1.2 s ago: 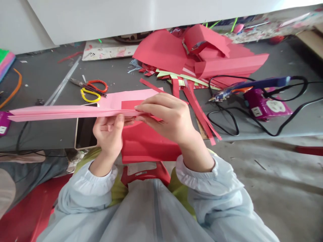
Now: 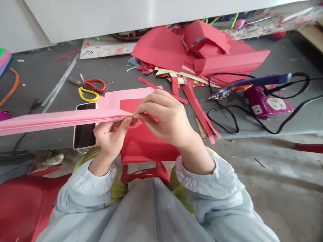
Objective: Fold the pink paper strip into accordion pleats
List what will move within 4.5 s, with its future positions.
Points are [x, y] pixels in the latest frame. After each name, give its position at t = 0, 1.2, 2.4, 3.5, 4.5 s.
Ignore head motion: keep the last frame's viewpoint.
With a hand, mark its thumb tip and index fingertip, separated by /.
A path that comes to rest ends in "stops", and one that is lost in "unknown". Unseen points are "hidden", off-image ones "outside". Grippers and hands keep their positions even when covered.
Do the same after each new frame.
left hand: [131, 118]/[132, 117] [130, 117]/[130, 113] [125, 116]/[126, 114] [127, 116]/[127, 113] [125, 115]/[123, 113]
right hand: [139, 112]/[137, 120] [138, 113]/[139, 117] [142, 112]/[143, 114] [143, 112]/[144, 116] [149, 109]/[149, 114]

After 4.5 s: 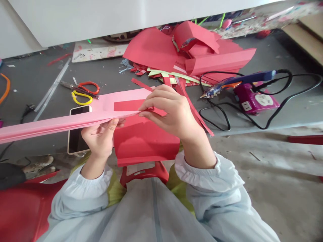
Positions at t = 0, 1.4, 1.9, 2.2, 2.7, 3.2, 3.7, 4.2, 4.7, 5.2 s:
pink folded paper strip: [76, 122] [86, 118] [87, 119] [86, 119] [82, 118] [77, 125] [81, 122] [82, 122] [89, 121] [96, 113]
left hand: [117, 119]/[116, 117] [113, 118]/[112, 115] [113, 119]/[113, 117] [115, 120]/[113, 117] [116, 118]/[114, 116] [135, 121]/[134, 119] [125, 118]/[124, 116] [126, 117]/[126, 115] [129, 117]/[129, 117] [127, 116]/[125, 116]
right hand: [140, 112]/[141, 116] [146, 110]/[148, 113] [147, 109]/[150, 113] [150, 107]/[150, 114] [146, 109]/[146, 115] [136, 115]/[138, 121] [137, 113]/[142, 117] [138, 110]/[140, 118] stops

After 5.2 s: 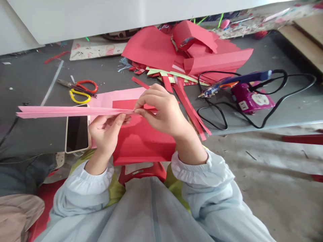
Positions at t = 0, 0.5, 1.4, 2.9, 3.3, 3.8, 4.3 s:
pink folded paper strip: [93, 112] [91, 117] [103, 104] [90, 112] [99, 114] [109, 116] [107, 116]
left hand: [125, 114]/[124, 114] [125, 115]/[125, 114] [116, 114]/[111, 98] [88, 104]/[85, 102] [112, 107]/[107, 106] [122, 112]/[117, 109] [126, 112]/[118, 109]
right hand: [136, 108]/[139, 116] [136, 109]/[138, 116] [136, 107]/[134, 111] [149, 111]/[151, 113] [138, 113]/[141, 116] [133, 112]/[135, 117] [131, 112]/[129, 116]

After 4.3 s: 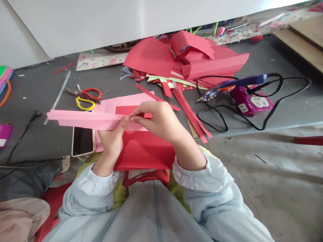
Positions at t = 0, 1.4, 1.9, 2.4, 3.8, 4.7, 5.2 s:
pink folded paper strip: [111, 122] [110, 121] [113, 121] [111, 122] [130, 125] [138, 127] [141, 117]
left hand: [128, 117]/[121, 115] [127, 118]/[119, 118] [130, 117]/[121, 115] [131, 119]/[125, 117] [107, 114]/[100, 113] [96, 113]/[93, 115] [100, 119]/[97, 120]
right hand: [133, 117]/[131, 121] [134, 121]/[133, 122] [138, 119]/[137, 123] [136, 119]/[136, 123] [147, 120]/[147, 124] [153, 121]/[155, 125] [162, 111]/[158, 115]

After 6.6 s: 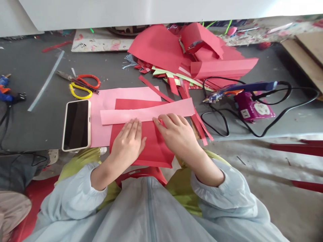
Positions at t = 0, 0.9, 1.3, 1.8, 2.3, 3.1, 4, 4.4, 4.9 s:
left hand: [143, 138]/[143, 122] [145, 132]/[144, 120] [149, 136]/[144, 120] [139, 135]/[125, 122] [131, 136]/[116, 126] [128, 136]/[113, 125] [136, 134]/[127, 124] [123, 132]/[111, 125] [150, 139]/[141, 124]
right hand: [162, 127]/[153, 119] [172, 126]/[168, 117] [172, 126]/[169, 117] [173, 127]/[169, 118] stops

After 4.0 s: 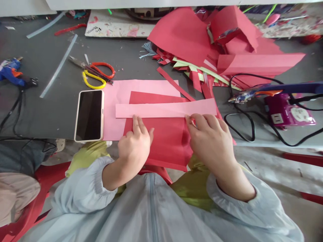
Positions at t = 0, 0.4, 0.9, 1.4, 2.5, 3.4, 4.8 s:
pink folded paper strip: [166, 110] [166, 110] [166, 110] [166, 109] [165, 106] [166, 106] [159, 106]
left hand: [151, 129]/[140, 118] [137, 126]/[123, 118] [165, 136]/[156, 118] [138, 125]/[120, 117] [164, 128]/[164, 113] [161, 128]/[163, 114] [133, 117]/[134, 107]
right hand: [193, 127]/[187, 117] [194, 128]/[187, 117] [193, 127]/[187, 117] [193, 126]/[187, 116] [215, 130]/[198, 113] [226, 111]/[212, 105] [175, 106]/[168, 110]

